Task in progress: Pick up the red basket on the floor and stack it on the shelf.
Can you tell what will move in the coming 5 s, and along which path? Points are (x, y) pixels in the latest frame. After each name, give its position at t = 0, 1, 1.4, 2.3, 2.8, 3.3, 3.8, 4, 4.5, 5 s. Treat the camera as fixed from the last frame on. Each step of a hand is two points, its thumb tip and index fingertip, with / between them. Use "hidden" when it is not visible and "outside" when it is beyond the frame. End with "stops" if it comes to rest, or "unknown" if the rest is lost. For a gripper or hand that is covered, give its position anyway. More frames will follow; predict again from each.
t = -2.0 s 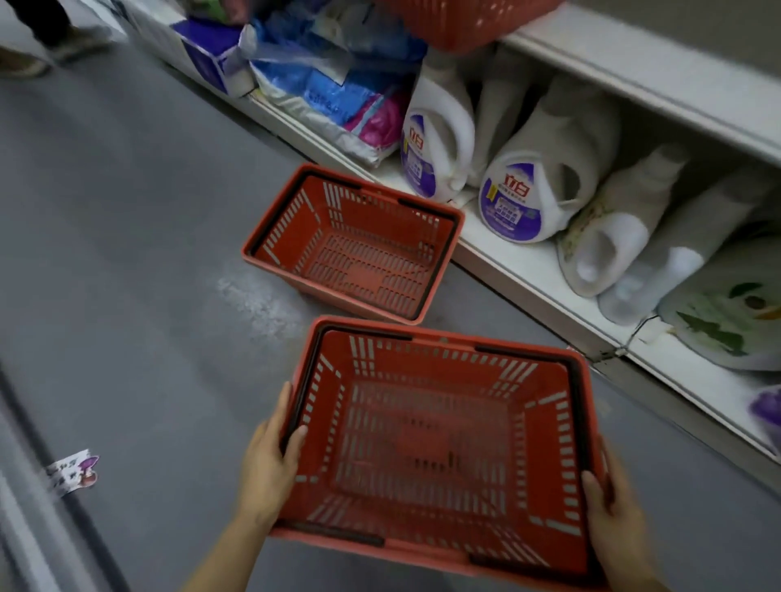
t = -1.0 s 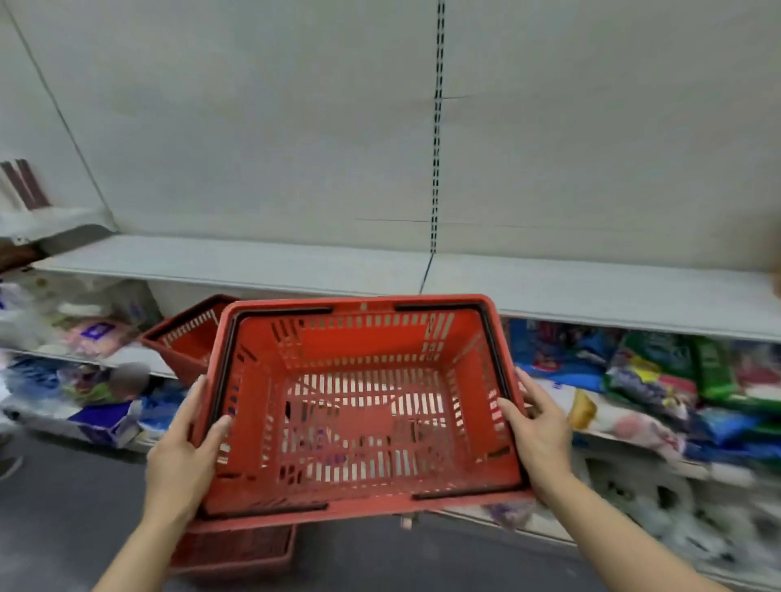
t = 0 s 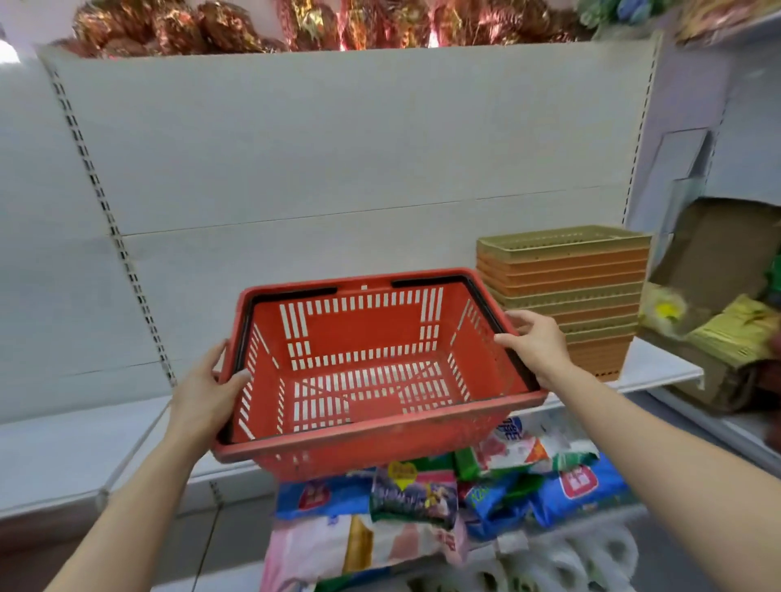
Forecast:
left hand: (249, 367)/(228, 334) (299, 347)/(267, 330) (251, 397)/(208, 365) outside outside outside outside outside outside outside
right hand: (494, 339)/(501, 318) (493, 305)/(498, 311) (414, 348)/(430, 316) outside outside outside outside outside outside outside

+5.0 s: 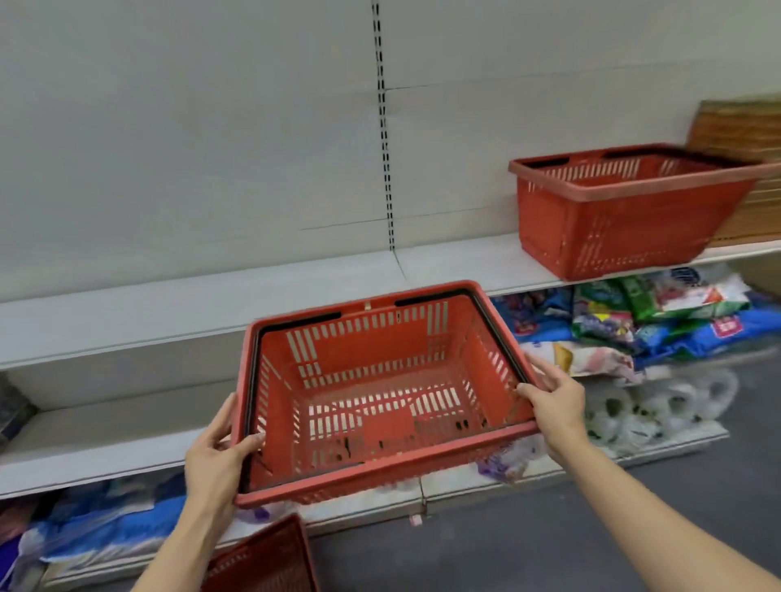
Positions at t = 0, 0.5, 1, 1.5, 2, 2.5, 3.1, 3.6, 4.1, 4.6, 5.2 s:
red shopping basket: (384, 393) (423, 238) (592, 60) (666, 82) (642, 150) (631, 179) (632, 168) stops
red shopping basket: (262, 562) (262, 562) (262, 562) (262, 562) (262, 562) (262, 562) (262, 562) (262, 562) (262, 562) (262, 562) outside
left hand: (266, 439)/(238, 391) (306, 258)/(272, 200) (502, 87)/(488, 23) (603, 68)/(586, 31) (592, 95)/(627, 91) (630, 169)/(559, 157) (600, 198)/(556, 162) (458, 308)/(429, 271) (236, 475)/(208, 451) outside outside
right hand: (519, 390)/(524, 356) (635, 255)/(660, 215) outside outside outside outside/(761, 144) (750, 141)/(754, 125) (538, 261)/(532, 240) (330, 410)/(328, 387) (283, 514)/(290, 498) (303, 575)/(310, 558)

